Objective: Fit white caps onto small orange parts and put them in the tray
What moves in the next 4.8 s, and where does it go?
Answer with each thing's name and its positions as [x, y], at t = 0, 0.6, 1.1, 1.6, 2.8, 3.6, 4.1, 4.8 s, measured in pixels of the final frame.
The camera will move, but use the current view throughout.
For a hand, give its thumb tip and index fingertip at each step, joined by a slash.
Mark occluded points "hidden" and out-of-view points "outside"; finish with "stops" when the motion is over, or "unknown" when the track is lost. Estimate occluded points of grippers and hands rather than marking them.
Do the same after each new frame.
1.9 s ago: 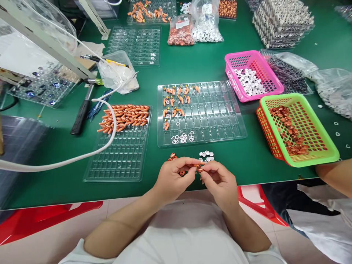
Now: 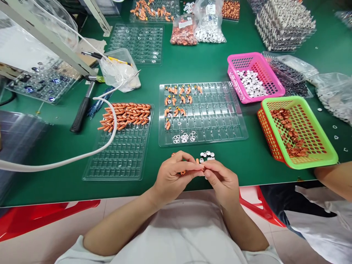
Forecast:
left hand: [201, 171]/[204, 170] [201, 173]/[206, 173] [197, 171]/[205, 175] [196, 173]/[203, 174] [195, 173]/[201, 174] [194, 175]/[199, 178] [193, 173]/[199, 174] [194, 176]/[201, 177]
right hand: [206, 172]/[202, 166] [208, 173]/[203, 167] [207, 173]/[203, 167] [206, 172]/[203, 167] [205, 175]/[202, 169] [205, 177]/[199, 170] stops

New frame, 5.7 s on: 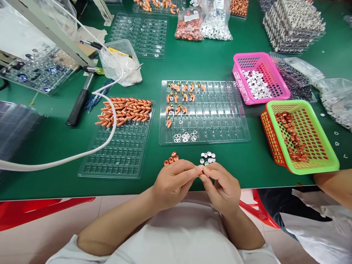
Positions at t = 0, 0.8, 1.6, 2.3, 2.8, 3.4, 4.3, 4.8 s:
left hand: [195, 174]/[206, 171] [196, 171]/[204, 168] [195, 173]/[203, 169] [193, 173]/[204, 168] [195, 176]/[202, 175] [193, 176]/[204, 173] [198, 174]/[198, 172] [198, 179]/[195, 182]
right hand: [203, 177]/[201, 173] [199, 178]/[195, 175] [200, 175]/[195, 172] [200, 175]/[195, 176] [201, 177]/[193, 174] [201, 177]/[194, 173] [201, 178]/[194, 173] [202, 183]/[195, 180]

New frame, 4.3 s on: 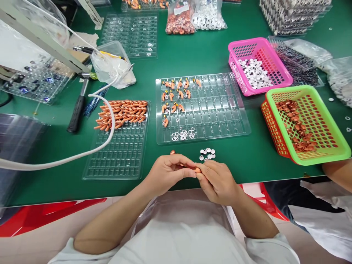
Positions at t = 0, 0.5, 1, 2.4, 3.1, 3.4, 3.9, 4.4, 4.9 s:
small orange earbud-shaped part: [197, 170] [198, 174] [197, 175] [191, 167] [139, 152] [107, 128] [119, 125] [120, 125] [122, 124]
left hand: [196, 172]/[196, 169] [197, 177]/[194, 180] [195, 176]/[194, 180] [187, 172]/[191, 171] [134, 156]/[142, 152] [101, 132]/[108, 128] [119, 128]/[122, 130] [118, 127]/[122, 131] [122, 127]/[124, 132]
right hand: [199, 175]/[192, 171] [200, 180]/[193, 177] [200, 180]/[192, 175] [195, 174]/[185, 163] [193, 172]/[186, 149] [214, 163]/[208, 150] [213, 161]/[208, 152] [212, 160]/[207, 153] [212, 161]/[205, 153]

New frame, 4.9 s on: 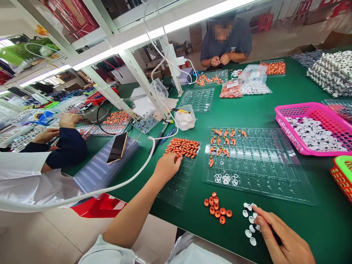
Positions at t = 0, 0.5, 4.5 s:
left hand: [180, 158]/[179, 162] [180, 156]/[177, 160] [189, 208]/[197, 203]
right hand: [261, 222]/[252, 209] [259, 223]/[252, 210] [279, 166]/[274, 168]

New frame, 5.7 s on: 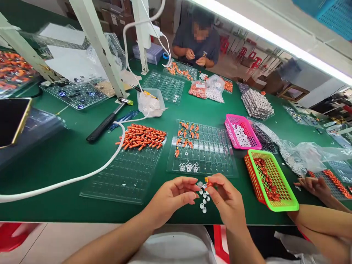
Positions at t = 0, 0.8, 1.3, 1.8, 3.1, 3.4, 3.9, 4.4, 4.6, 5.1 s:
orange part with yellow tab: [208, 183] [235, 204] [227, 202] [219, 200] [222, 202] [225, 203] [237, 198] [247, 203] [246, 202] [236, 199]
small white ring: hidden [219, 200] [213, 198] [206, 200] [207, 205] [206, 202] hidden hidden hidden hidden
left hand: [197, 195]/[198, 184] [214, 203]/[220, 203] [208, 200]/[214, 199] [201, 200]/[205, 205] [204, 202]/[206, 208] [201, 198]/[202, 205] [195, 157]/[196, 160] [203, 158]/[197, 159] [202, 162]/[198, 164] [197, 190]/[204, 189]
right hand: [210, 189]/[208, 184] [217, 211]/[219, 198] [215, 203]/[215, 206] [209, 205]/[210, 207] [211, 207]/[211, 211] [214, 208]/[212, 214] [228, 199]/[225, 203] [239, 205]/[232, 207] [238, 205]/[232, 207] [228, 200]/[227, 206]

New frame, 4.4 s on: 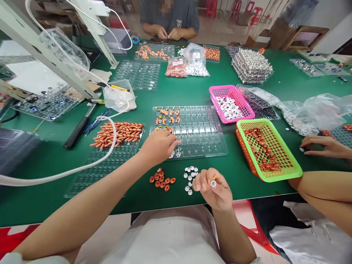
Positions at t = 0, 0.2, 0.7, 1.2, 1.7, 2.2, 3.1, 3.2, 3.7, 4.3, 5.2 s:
orange part with yellow tab: [214, 181] [213, 181] [212, 180] [212, 180] [197, 190] [196, 183] [187, 179] [187, 180] [187, 180] [184, 177] [182, 182]
white round cap: hidden hidden [184, 174] [187, 175] [184, 176] [180, 177] [180, 181] [180, 181] [179, 180] [178, 179] hidden
left hand: [179, 141]/[175, 144] [175, 146]/[174, 149] [174, 174]/[183, 173] [185, 175]/[185, 178] [186, 173]/[188, 172] [181, 179]/[185, 176] [179, 183]/[184, 181] [179, 184]/[183, 182] [178, 184]/[183, 184] [181, 181]/[182, 178] [179, 182]/[179, 184]
right hand: [212, 184]/[211, 187] [211, 184]/[210, 187] [210, 179]/[209, 185] [207, 179]/[205, 184] [194, 193]/[190, 194] [192, 183]/[190, 187] [184, 179]/[185, 186] [184, 179]/[186, 186] [183, 181]/[185, 187] [185, 181]/[183, 177] [184, 184]/[181, 183]

